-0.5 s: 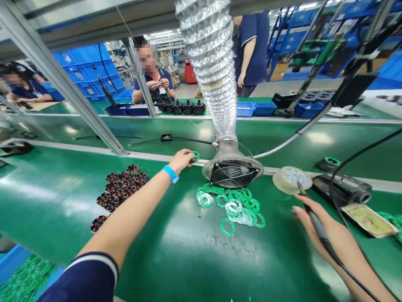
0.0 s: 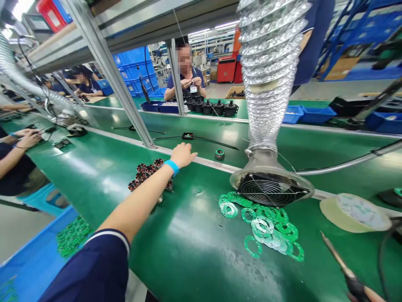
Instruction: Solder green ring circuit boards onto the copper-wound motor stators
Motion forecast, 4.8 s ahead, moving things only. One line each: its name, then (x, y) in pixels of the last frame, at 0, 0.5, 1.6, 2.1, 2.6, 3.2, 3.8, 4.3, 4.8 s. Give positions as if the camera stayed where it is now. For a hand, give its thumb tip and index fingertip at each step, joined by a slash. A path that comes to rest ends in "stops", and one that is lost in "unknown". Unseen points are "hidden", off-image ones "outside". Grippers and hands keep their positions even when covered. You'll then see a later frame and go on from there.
soldering iron: (362, 298) outside outside outside outside outside (270, 301) (261, 279) (247, 278)
copper-wound motor stator: hidden (188, 194) (232, 244) (231, 243) (230, 244) (232, 246) (225, 243) (223, 251) (221, 247)
green ring circuit board: (253, 247) (253, 247) (253, 247) (253, 247) (253, 247) (253, 247) (245, 253) (228, 254) (229, 250)
left hand: (195, 155)/(191, 152) (190, 203)/(191, 198) (228, 251)/(232, 237) (228, 250)/(233, 238) (228, 251)/(233, 239) (228, 250)/(233, 240) (229, 256)/(228, 236) (223, 262)/(231, 244) (221, 238)/(223, 244)

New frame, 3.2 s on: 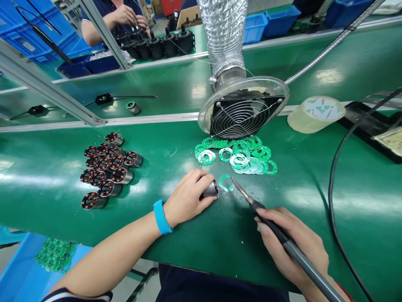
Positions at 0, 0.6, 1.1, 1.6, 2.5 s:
soldering iron: (284, 240) (256, 218) (245, 205) (233, 210) (263, 226)
copper-wound motor stator: (210, 190) (205, 190) (213, 197) (210, 196) (211, 199)
green ring circuit board: (226, 183) (226, 190) (207, 199) stops
left hand: (212, 193)/(215, 182) (214, 199)/(209, 182) (210, 206)/(213, 187) (203, 186)/(205, 191) (201, 191)/(201, 192)
right hand: (257, 218)/(251, 211) (235, 200)/(235, 188) (222, 191)/(222, 178) (218, 195)/(208, 179) (255, 220)/(236, 209)

